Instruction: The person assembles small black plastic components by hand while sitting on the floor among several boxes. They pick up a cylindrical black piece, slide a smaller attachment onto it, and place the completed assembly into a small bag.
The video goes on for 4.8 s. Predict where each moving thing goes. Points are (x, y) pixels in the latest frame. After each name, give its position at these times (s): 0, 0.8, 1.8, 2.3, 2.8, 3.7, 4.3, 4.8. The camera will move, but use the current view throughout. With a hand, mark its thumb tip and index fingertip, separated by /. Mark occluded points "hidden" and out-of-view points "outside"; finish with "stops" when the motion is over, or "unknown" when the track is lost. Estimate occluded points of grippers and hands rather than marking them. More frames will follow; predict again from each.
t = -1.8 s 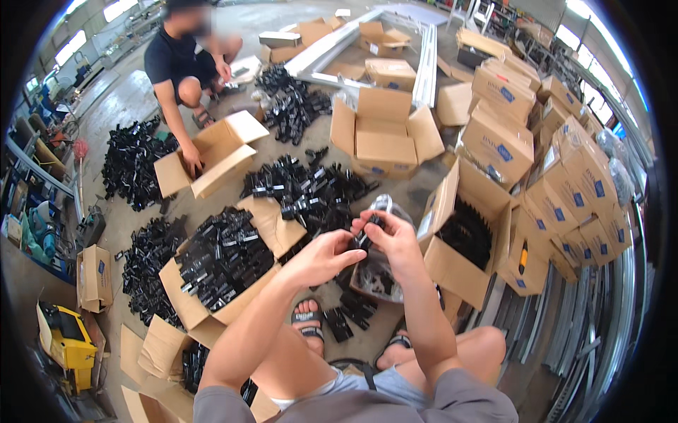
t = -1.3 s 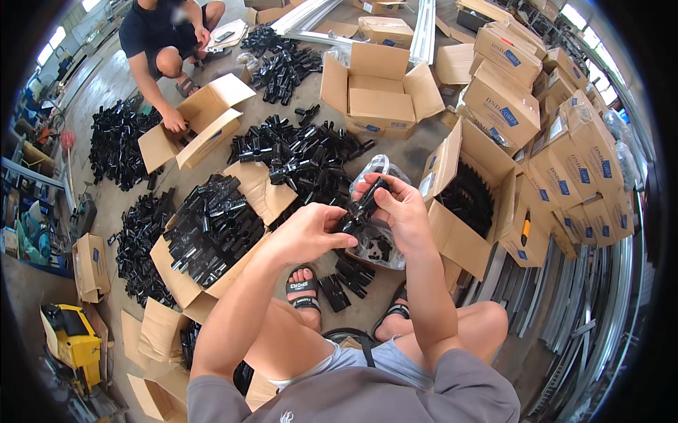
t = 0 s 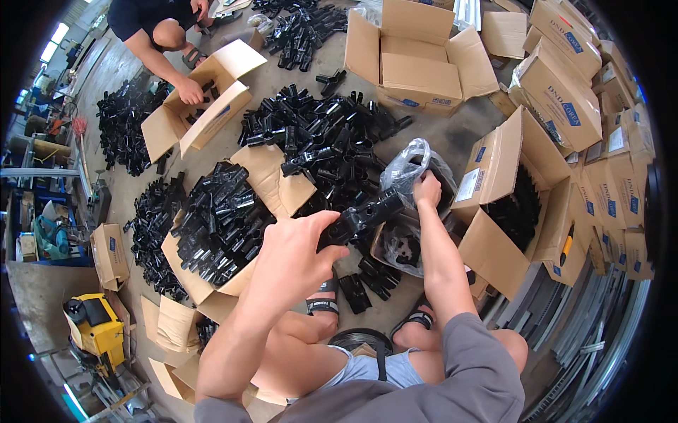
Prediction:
black cylindrical joint piece: (367, 216) (349, 234) (378, 230) (392, 243) (390, 249) (383, 259) (387, 252) (362, 233)
left hand: (341, 248)/(335, 220) (329, 254)/(328, 234) (351, 268)/(362, 211) (371, 285)/(398, 232) (369, 290)/(396, 237) (362, 301)/(386, 248) (370, 302)/(386, 244) (366, 289)/(356, 202)
right hand: (418, 178)/(422, 176) (369, 232)/(368, 223) (401, 231)/(405, 190) (422, 231)/(420, 197) (422, 235)/(421, 199) (418, 244)/(415, 206) (414, 239)/(409, 209) (420, 222)/(418, 222)

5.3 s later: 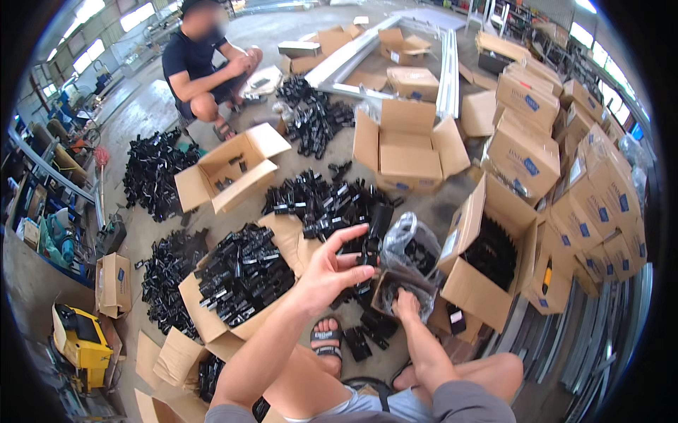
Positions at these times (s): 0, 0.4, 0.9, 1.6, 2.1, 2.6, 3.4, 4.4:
black cylindrical joint piece: (373, 239) (370, 239) (377, 241) (390, 243) (373, 244) (361, 240) (360, 241) (391, 252)
left hand: (374, 271)/(366, 227) (370, 271)/(360, 227) (373, 277)/(365, 229) (384, 281)/(380, 233) (373, 278)/(363, 233) (364, 275)/(350, 229) (360, 274)/(351, 229) (387, 293)/(381, 241)
right hand: (399, 297)/(401, 292) (405, 253)/(406, 250) (390, 242)/(395, 232) (404, 243)/(404, 240) (410, 294)/(409, 296) (349, 306)/(352, 304) (367, 279)/(368, 278) (408, 251)/(412, 242)

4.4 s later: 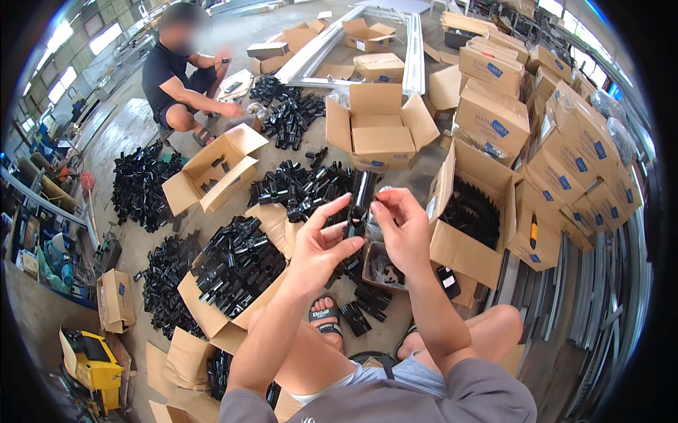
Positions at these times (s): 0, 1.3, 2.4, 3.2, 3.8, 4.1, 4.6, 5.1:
black cylindrical joint piece: (360, 206) (367, 214) (364, 215) (369, 216) (385, 226) (391, 224) (318, 245) (295, 260)
left hand: (361, 243)/(349, 197) (366, 246)/(357, 204) (363, 243)/(354, 206) (370, 250)/(362, 207) (381, 257)/(376, 215) (385, 255)/(381, 214) (310, 265)/(318, 245) (278, 275)/(281, 248)
right hand: (375, 204)/(378, 197) (381, 209)/(381, 209) (381, 210)/(383, 204) (392, 206)/(386, 212) (407, 210)/(391, 220) (416, 211)/(408, 208) (395, 227)/(391, 243) (384, 259)/(381, 269)

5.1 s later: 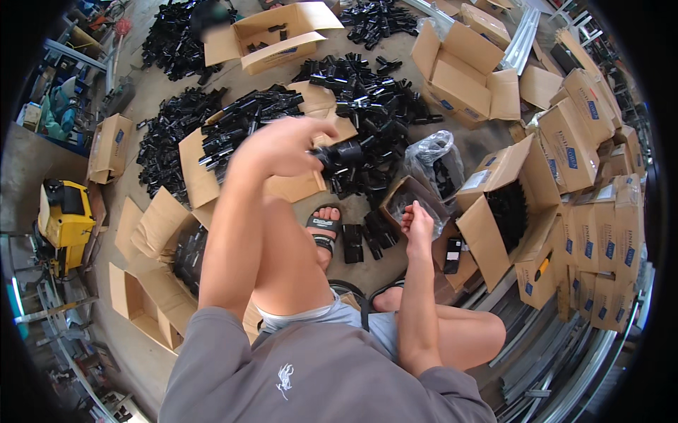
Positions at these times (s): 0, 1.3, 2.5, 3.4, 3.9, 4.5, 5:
black cylindrical joint piece: hidden hidden hidden (458, 145) (447, 174) (448, 185) (450, 177)
left hand: (309, 166)/(325, 135) (175, 247)/(175, 243) (205, 213)/(203, 198) (439, 175)/(434, 149) (438, 207)/(448, 194) (422, 199)/(434, 181) (431, 191)/(437, 178)
right hand: (415, 201)/(406, 209) (417, 207)/(411, 216) (345, 247)/(351, 245) (456, 163)/(453, 166) (456, 175)/(452, 164) (465, 171)/(461, 173) (474, 173)/(465, 163)

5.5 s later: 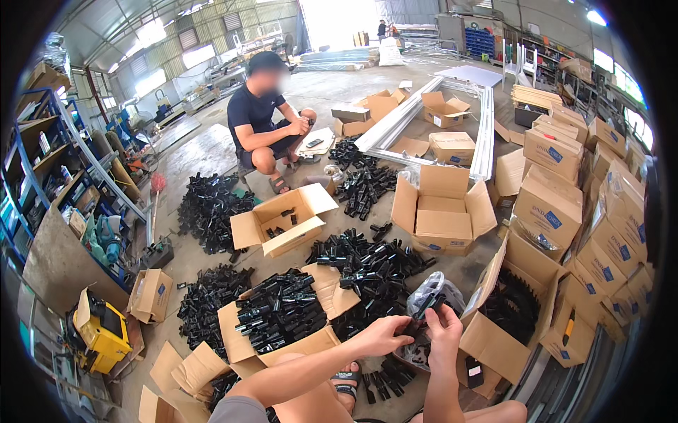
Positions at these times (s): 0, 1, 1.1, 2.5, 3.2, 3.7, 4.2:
black cylindrical joint piece: (422, 315) (421, 316) (421, 316) (424, 329) (404, 320) (392, 302) (382, 297)
left hand: (412, 340)/(414, 326) (417, 344)/(409, 338) (416, 345)/(407, 338) (417, 355)/(417, 344) (393, 341)/(392, 330) (375, 315)/(378, 294) (369, 310)/(366, 295)
right hand: (428, 311)/(431, 303) (429, 310)/(427, 304) (429, 310)/(427, 304) (434, 314)/(439, 302) (479, 295)/(472, 288) (446, 310)/(446, 309) (436, 302)/(438, 299)

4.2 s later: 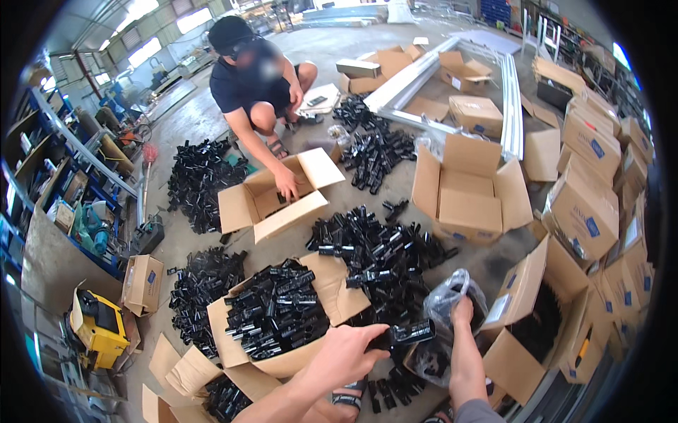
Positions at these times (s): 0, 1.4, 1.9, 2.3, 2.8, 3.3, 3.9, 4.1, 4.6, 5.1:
black cylindrical joint piece: (404, 335) (411, 349) (414, 347) (415, 349) (413, 351) (427, 342) (393, 323) (377, 326) (407, 324) (400, 323)
left hand: (386, 355)/(383, 330) (389, 350)/(389, 345) (390, 349)/(390, 342) (393, 352)/(394, 346) (392, 353)/(393, 347) (408, 366)/(426, 325) (383, 357)/(376, 291) (364, 366)/(359, 291) (399, 366)/(381, 292) (400, 362)/(386, 291)
right hand: (453, 300)/(455, 296) (418, 349)/(419, 343) (422, 349)/(425, 345) (423, 352)/(425, 348) (416, 354)/(430, 346) (434, 349)/(453, 309) (457, 339)/(455, 339) (443, 355)/(443, 354) stops

